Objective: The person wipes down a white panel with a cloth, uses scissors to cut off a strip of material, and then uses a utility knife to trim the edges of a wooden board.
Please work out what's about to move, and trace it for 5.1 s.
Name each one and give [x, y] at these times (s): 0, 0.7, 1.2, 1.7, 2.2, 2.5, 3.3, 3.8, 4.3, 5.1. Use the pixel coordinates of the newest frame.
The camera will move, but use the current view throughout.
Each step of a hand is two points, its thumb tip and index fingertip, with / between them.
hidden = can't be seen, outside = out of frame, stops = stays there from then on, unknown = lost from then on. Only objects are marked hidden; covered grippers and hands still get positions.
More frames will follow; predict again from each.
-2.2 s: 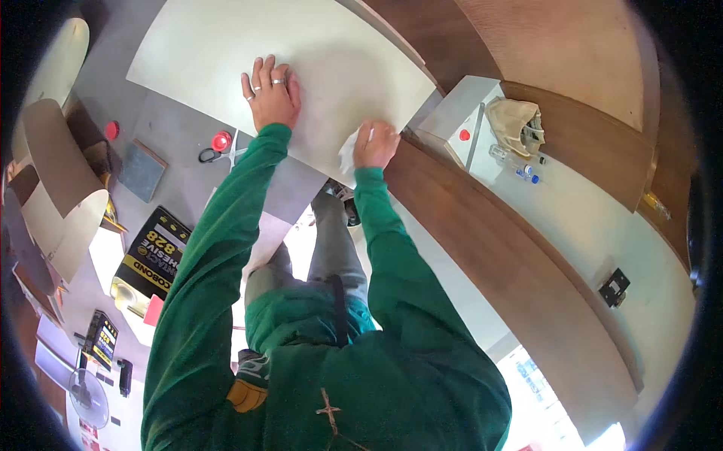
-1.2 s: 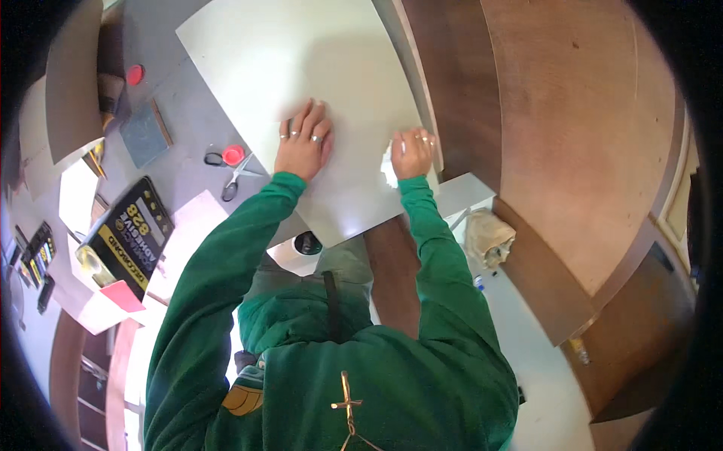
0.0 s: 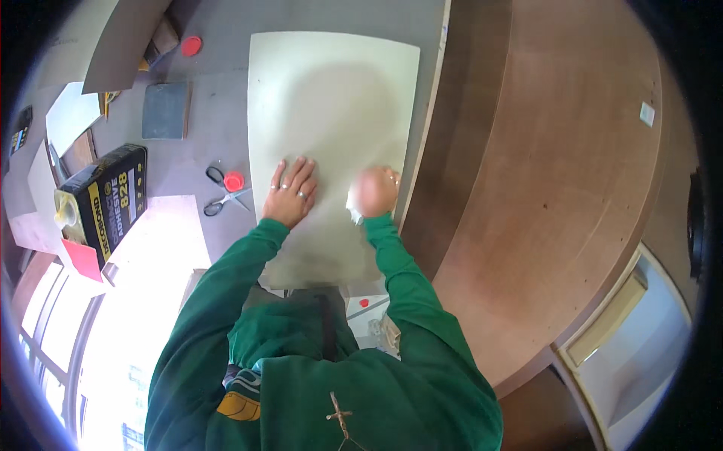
white cloth: [356, 203] [387, 69] [297, 214] [260, 99] [269, 82] [269, 258] [272, 254] [293, 88] [312, 122] [359, 37]
left hand: [312, 189]/[313, 179] [316, 182]/[316, 171] [278, 227]/[276, 217] [275, 240]/[262, 223] [272, 229]/[266, 218] [230, 203]/[227, 195] [254, 192]/[253, 184] [270, 201]/[265, 193] [279, 194]/[273, 188] [276, 195]/[268, 190]
right hand: [360, 172]/[368, 177] [386, 35]/[392, 43] [302, 174]/[308, 178] [256, 58]/[268, 61] [264, 44]/[278, 45] [271, 235]/[280, 237] [278, 232]/[285, 231] [303, 48]/[312, 53] [319, 86]/[334, 88] outside/[383, 7]

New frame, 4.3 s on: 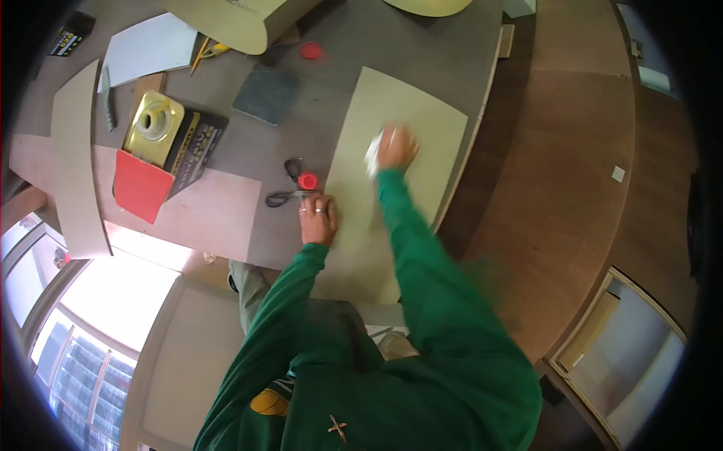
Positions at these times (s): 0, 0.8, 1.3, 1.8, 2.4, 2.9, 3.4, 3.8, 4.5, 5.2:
white cloth: [374, 154] [421, 98] [295, 279] [367, 259] [269, 194] stops
wooden board with cream laminate face: [382, 180] [382, 180] [382, 180] [382, 180] [366, 180] [371, 232] [414, 274] [472, 286] [495, 285] [502, 298]
left hand: [330, 208]/[328, 201] [326, 209]/[323, 202] [321, 204]/[321, 196] [326, 199]/[324, 190] [216, 241]/[220, 233] [312, 283]/[312, 264] [400, 337]/[398, 328] [478, 350]/[474, 312] [406, 259]/[397, 245] [400, 232]/[391, 237]
right hand: [387, 128]/[396, 132] [440, 71]/[442, 80] [306, 267]/[318, 261] [399, 259]/[396, 259] [324, 277]/[317, 269] [321, 322]/[319, 305] [382, 359]/[412, 357] [441, 351]/[453, 343] [469, 350]/[473, 338] [462, 359]/[465, 349]

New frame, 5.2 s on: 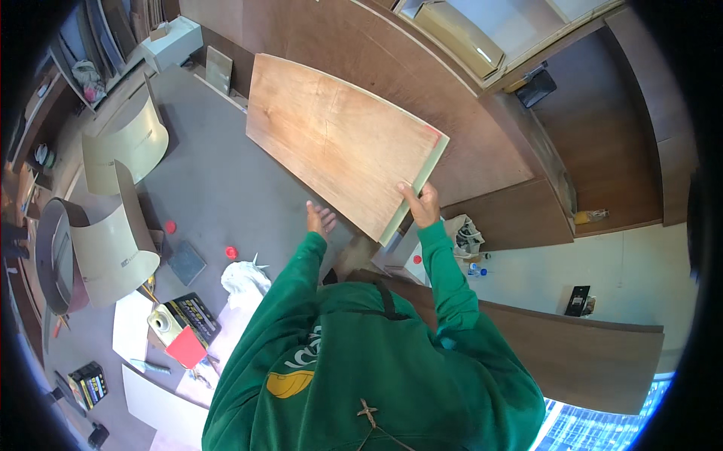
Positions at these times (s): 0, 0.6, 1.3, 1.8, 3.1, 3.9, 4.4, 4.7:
wooden board with cream laminate face: [339, 141] [337, 150] [349, 144] [320, 147] [264, 193] stops
yellow utility knife: hidden hidden hidden hidden [59, 329] [59, 329] [64, 338] [67, 344]
left hand: [307, 200]/[320, 206] [299, 194]/[319, 194] [311, 188]/[331, 189] [289, 189]/[297, 199] [124, 376]/[130, 372] [87, 326]/[88, 325] unknown
right hand: [400, 184]/[401, 178] [390, 197]/[392, 189] [411, 204]/[413, 196] [403, 172]/[400, 164] [201, 390]/[199, 389] [136, 335]/[133, 332] [134, 343]/[128, 340] [133, 343]/[129, 340]

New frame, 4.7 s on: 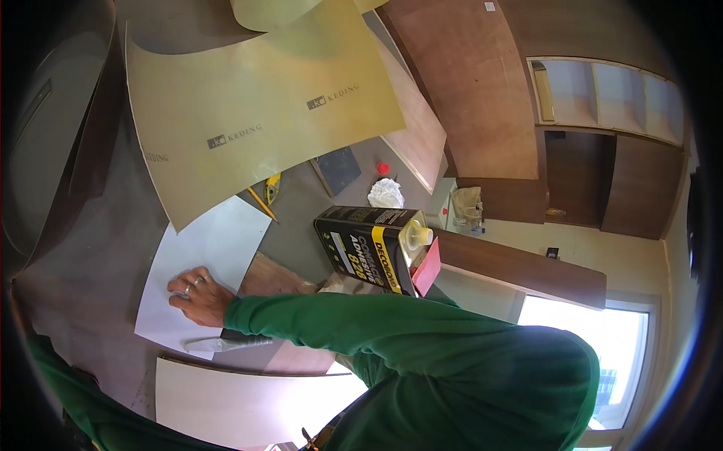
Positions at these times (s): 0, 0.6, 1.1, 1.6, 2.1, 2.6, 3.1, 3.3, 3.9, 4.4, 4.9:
yellow utility knife: hidden hidden [336, 415] [409, 340] [447, 208] [446, 224] [490, 234] [475, 219] [475, 94] [466, 129] [470, 117]
right hand: [186, 304]/[180, 301] [166, 307]/[158, 301] [325, 403]/[297, 404] [400, 344]/[390, 343] [450, 213]/[441, 214] [446, 235]/[440, 230] [482, 238]/[476, 236] [471, 214]/[463, 212] [484, 103]/[477, 100] [470, 139]/[464, 134] [469, 126]/[464, 123]

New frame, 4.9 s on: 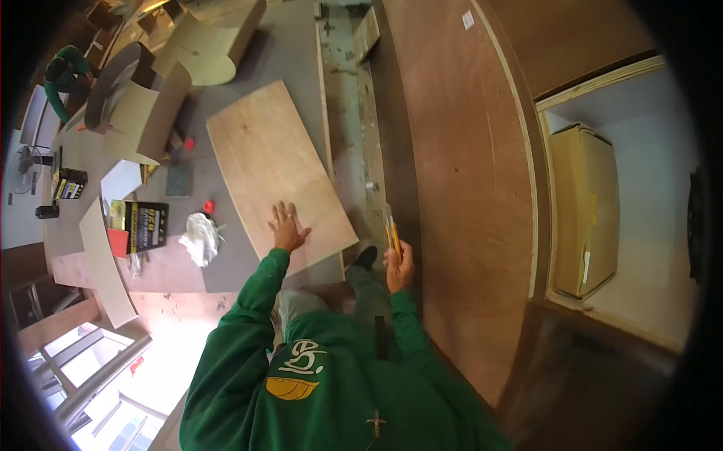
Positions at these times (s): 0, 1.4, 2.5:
yellow utility knife: [393, 235] [400, 57] outside
left hand: [309, 231]/[291, 205] [319, 78]/[319, 86] outside
right hand: [393, 250]/[396, 243] [406, 65]/[404, 63] outside

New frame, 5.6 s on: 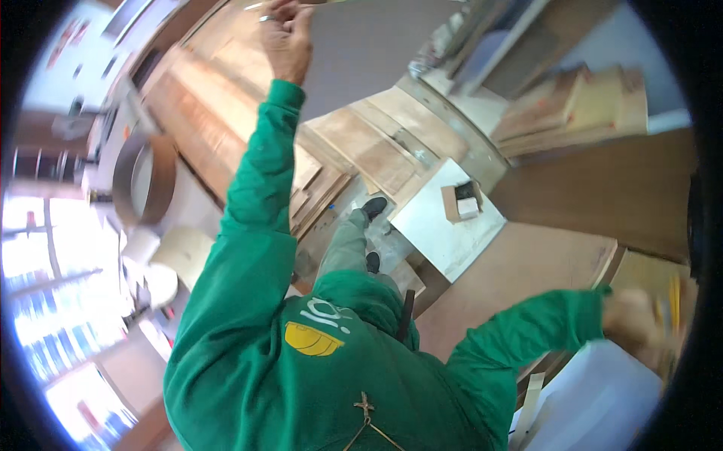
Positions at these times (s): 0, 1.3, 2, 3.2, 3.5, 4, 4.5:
yellow utility knife: [674, 307] outside [79, 404] [137, 430] outside outside outside
grey laminate sheet: [367, 51] [233, 399] [138, 342] [165, 402] [190, 427] [193, 441] [210, 449]
left hand: [306, 11]/outside [221, 388]/[205, 381] [186, 382]/[182, 378] [199, 383]/[198, 378] [196, 373]/[191, 367] [208, 385]/[197, 377] [187, 364]/[185, 361]

